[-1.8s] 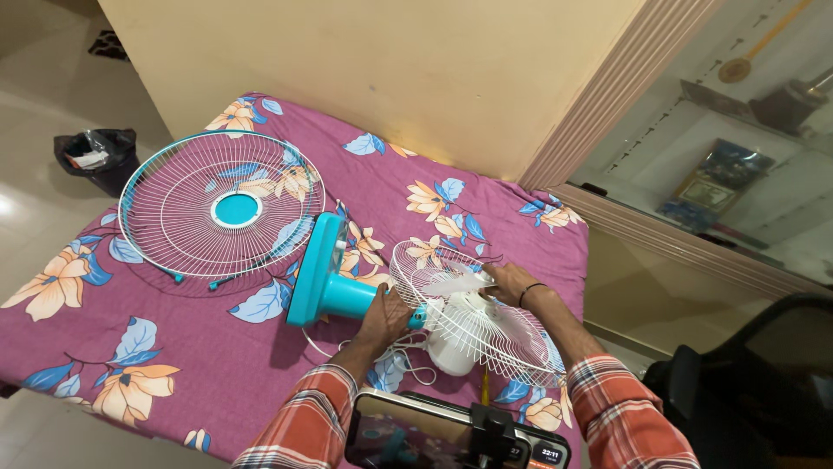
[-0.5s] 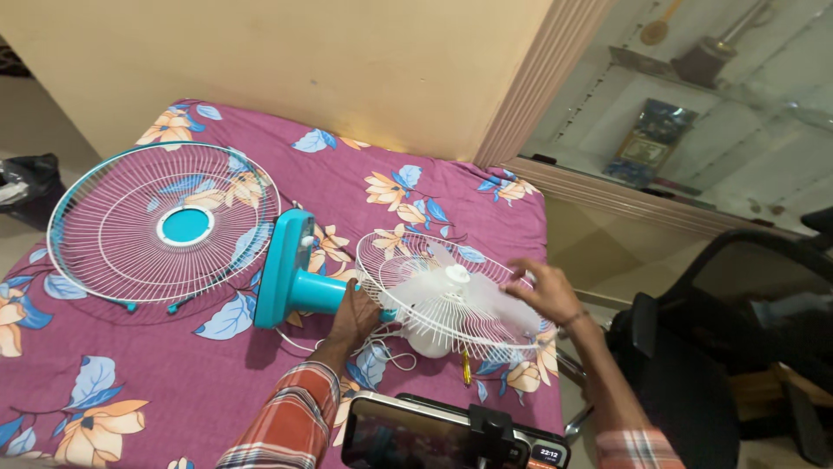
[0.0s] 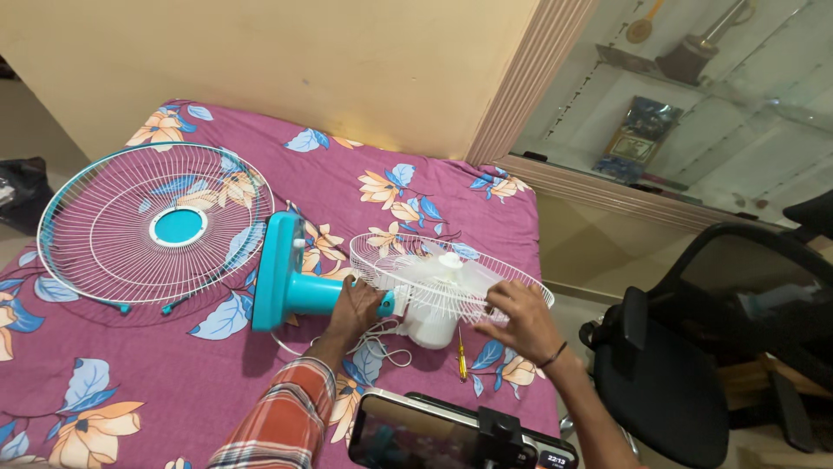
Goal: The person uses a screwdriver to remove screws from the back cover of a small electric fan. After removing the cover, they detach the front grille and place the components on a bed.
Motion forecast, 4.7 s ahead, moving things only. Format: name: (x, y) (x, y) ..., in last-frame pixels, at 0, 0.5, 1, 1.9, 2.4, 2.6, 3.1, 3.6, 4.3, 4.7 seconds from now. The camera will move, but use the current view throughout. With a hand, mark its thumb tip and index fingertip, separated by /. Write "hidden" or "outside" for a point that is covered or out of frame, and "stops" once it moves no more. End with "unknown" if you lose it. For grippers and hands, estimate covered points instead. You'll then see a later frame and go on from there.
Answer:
teal and white table fan: (401, 300) (411, 293) (415, 285) (412, 281) (409, 285) (408, 286) (397, 275) (395, 282) (389, 300) (389, 305)
small white screw knob: hidden hidden hidden hidden hidden hidden hidden hidden (487, 352) (443, 358)
left hand: (392, 325)/(378, 299) (393, 318)/(388, 289) (400, 315)/(394, 279) (398, 311)/(391, 275) (395, 320)/(394, 261) (391, 316)/(393, 243) (382, 308)/(388, 234) (372, 309)/(394, 252) (374, 322)/(377, 300) (368, 331)/(362, 312)
right hand: (474, 330)/(487, 304) (490, 250)/(506, 223) (479, 195)/(497, 167) (464, 190)/(484, 158) (475, 222)/(503, 181) (472, 219)/(503, 189) (492, 175)/(497, 152) (509, 272)/(554, 266) (478, 347)/(499, 336) (435, 358)/(453, 338)

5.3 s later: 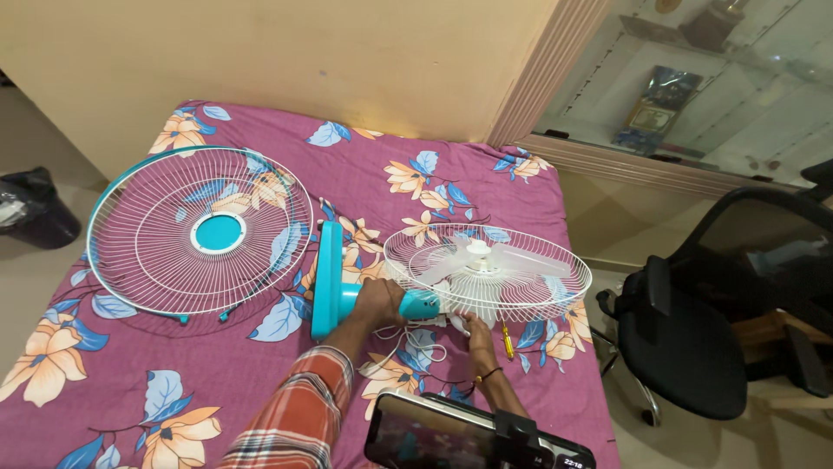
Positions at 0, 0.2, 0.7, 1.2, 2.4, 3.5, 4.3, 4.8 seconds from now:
small white screw knob: (465, 320) (459, 322) (442, 306) hidden hidden (436, 309) (431, 311) (428, 311)
right hand: (466, 324)/(458, 318) (454, 326)/(451, 312) (441, 310)/(445, 306) (439, 324)/(434, 309) (426, 315)/(431, 311) (447, 319)/(450, 312) (439, 319)/(427, 311) (430, 305)/(418, 319)

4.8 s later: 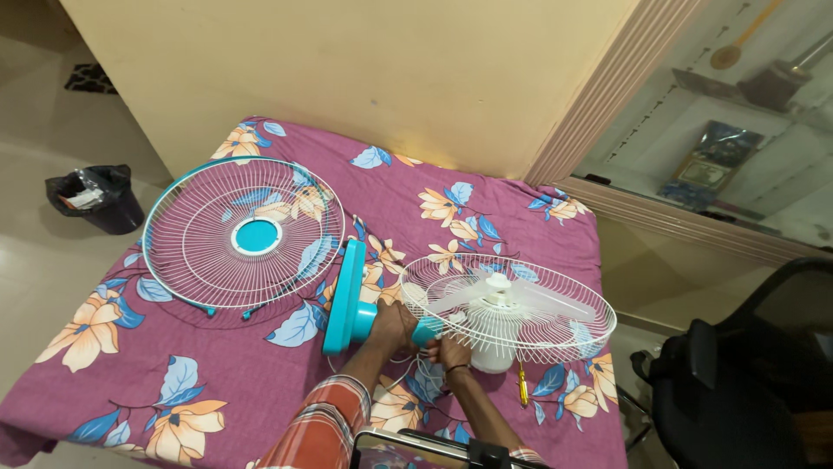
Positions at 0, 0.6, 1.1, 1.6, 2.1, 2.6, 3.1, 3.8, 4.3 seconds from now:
right hand: (441, 330)/(428, 343) (442, 346)/(444, 334) (448, 335)/(445, 334) (461, 357)/(455, 342) (446, 336)/(443, 355) (454, 355)/(439, 329) (443, 334)/(451, 327) (463, 358)/(455, 339) (454, 357)/(438, 332)

